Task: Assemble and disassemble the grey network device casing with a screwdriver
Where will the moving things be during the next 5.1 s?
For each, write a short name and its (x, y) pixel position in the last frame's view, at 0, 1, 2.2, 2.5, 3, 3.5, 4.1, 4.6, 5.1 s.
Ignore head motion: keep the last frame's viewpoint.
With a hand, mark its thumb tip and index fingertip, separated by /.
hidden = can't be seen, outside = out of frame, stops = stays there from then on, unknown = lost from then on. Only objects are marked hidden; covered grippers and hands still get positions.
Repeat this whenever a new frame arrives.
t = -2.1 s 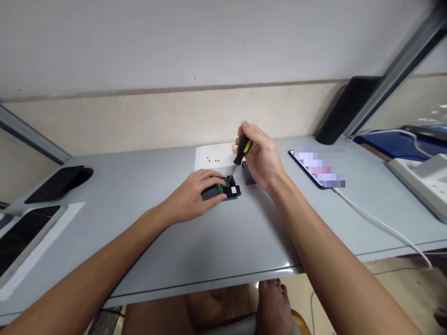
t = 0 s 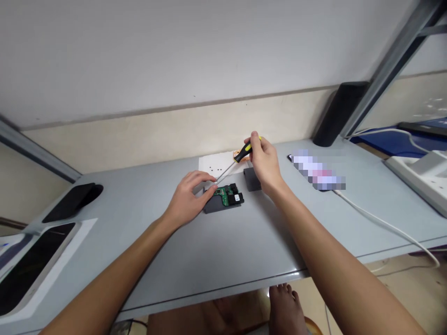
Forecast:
black and yellow screwdriver: (240, 156) (232, 159) (226, 165) (224, 167) (221, 168) (218, 170) (220, 169) (221, 169) (211, 159)
left hand: (214, 184)/(215, 184) (207, 184)/(213, 186) (198, 186)/(209, 186) (197, 187)/(209, 184) (197, 186)/(209, 187) (197, 187)/(209, 191) (195, 189)/(210, 193) (196, 189)/(210, 192) (199, 191)/(211, 192)
right hand: (251, 124)/(243, 145) (239, 132)/(234, 147) (226, 142)/(228, 155) (223, 143)/(226, 156) (219, 147)/(221, 157) (215, 151)/(219, 160) (215, 150)/(221, 160) (217, 149)/(223, 160) (194, 147)/(208, 153)

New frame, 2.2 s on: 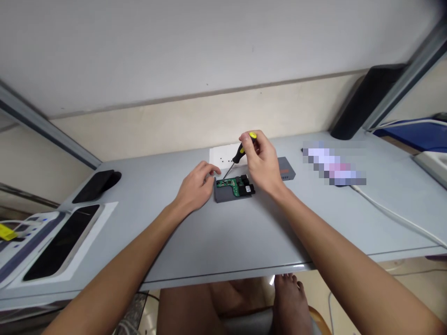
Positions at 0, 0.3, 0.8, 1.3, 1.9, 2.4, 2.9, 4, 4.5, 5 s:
black and yellow screwdriver: (239, 155) (237, 157) (234, 159) (231, 161) (233, 160) (235, 160) (224, 150) hidden (227, 153) (229, 154)
right hand: (241, 132)/(241, 146) (238, 133)/(239, 147) (234, 136)/(234, 148) (229, 141)/(232, 151) (229, 140)/(235, 151) (231, 139)/(236, 150) (208, 136)/(221, 143) unknown

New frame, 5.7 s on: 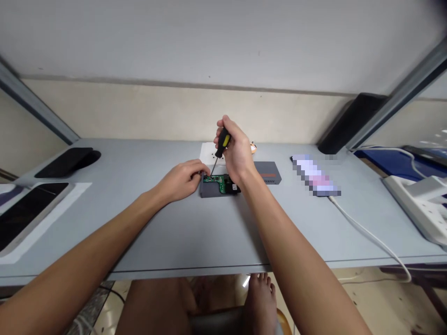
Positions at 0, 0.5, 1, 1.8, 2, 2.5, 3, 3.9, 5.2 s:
right hand: (224, 107)/(218, 127) (227, 102)/(221, 132) (212, 108)/(220, 132) (213, 110)/(218, 132) (224, 105)/(224, 131) (223, 108)/(222, 130) (240, 95)/(222, 130) (223, 105)/(217, 132) (210, 112)/(221, 133)

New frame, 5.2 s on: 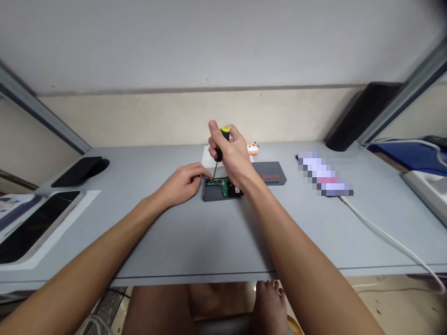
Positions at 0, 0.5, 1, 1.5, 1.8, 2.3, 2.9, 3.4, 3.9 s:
black and yellow screwdriver: (219, 153) (213, 150) (218, 149) (218, 148) (216, 151) (217, 153) (219, 148) (213, 143) (213, 143)
left hand: (197, 176)/(210, 181) (199, 176)/(212, 181) (198, 176)/(210, 182) (198, 176)/(210, 180) (198, 177)/(209, 182) (205, 175)/(207, 182) (208, 176)/(211, 176) (204, 173)/(209, 178) (204, 174)/(208, 179)
right hand: (205, 114)/(219, 134) (208, 116)/(208, 130) (220, 113)/(211, 121) (224, 109)/(206, 120) (199, 115)/(213, 134) (199, 116)/(212, 137) (204, 119)/(218, 137) (198, 137)/(202, 132) (195, 127)/(200, 133)

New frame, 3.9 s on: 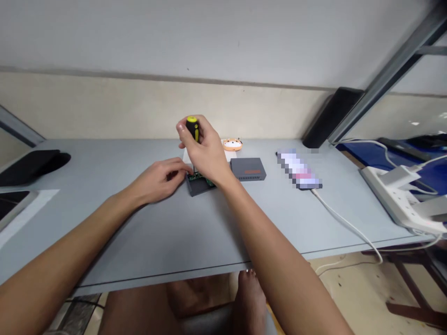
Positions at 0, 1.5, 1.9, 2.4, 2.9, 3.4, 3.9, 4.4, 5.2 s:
black and yellow screwdriver: (193, 138) (234, 176) (246, 119) (231, 147) (231, 141) (230, 142) (232, 143) (238, 137) (224, 148)
grey device base with green circuit board: (200, 182) (199, 176) (211, 179) (215, 182) (216, 183) (216, 182) (215, 177) (211, 174) (209, 173)
grey vented device cover: (248, 168) (217, 174) (216, 174) (218, 178) (218, 178) (216, 175) (216, 171) (213, 167) (211, 163)
left hand: (185, 170)/(190, 176) (197, 187)/(198, 157) (199, 188)/(200, 162) (202, 188)/(204, 164) (204, 191)/(203, 177) (199, 179)/(200, 174) (194, 168)/(197, 176) (189, 159)/(184, 179) (187, 166)/(197, 163)
right hand: (172, 120)/(178, 127) (221, 185)/(213, 179) (228, 104)/(225, 116) (242, 124)/(234, 132) (238, 122)/(235, 140) (237, 118)/(232, 139) (239, 115)/(234, 140) (265, 99)/(247, 133) (242, 112)/(232, 141)

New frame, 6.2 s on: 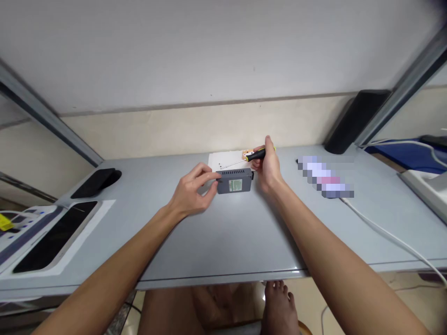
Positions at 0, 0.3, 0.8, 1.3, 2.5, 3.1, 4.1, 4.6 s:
black and yellow screwdriver: (250, 157) (247, 159) (247, 159) (256, 155) (270, 158) (271, 157) (274, 155) (280, 155)
left hand: (215, 182)/(220, 180) (217, 180)/(220, 182) (216, 181)/(219, 183) (220, 181)/(220, 180) (223, 177)/(228, 168) (242, 177)/(245, 171) (241, 177)/(247, 175) (241, 177)/(247, 177)
right hand: (268, 128)/(257, 152) (255, 140)/(250, 154) (255, 146)/(250, 155) (269, 140)/(258, 151) (284, 138)/(277, 148) (285, 135)/(276, 149) (291, 136)/(277, 146) (298, 147)/(289, 152)

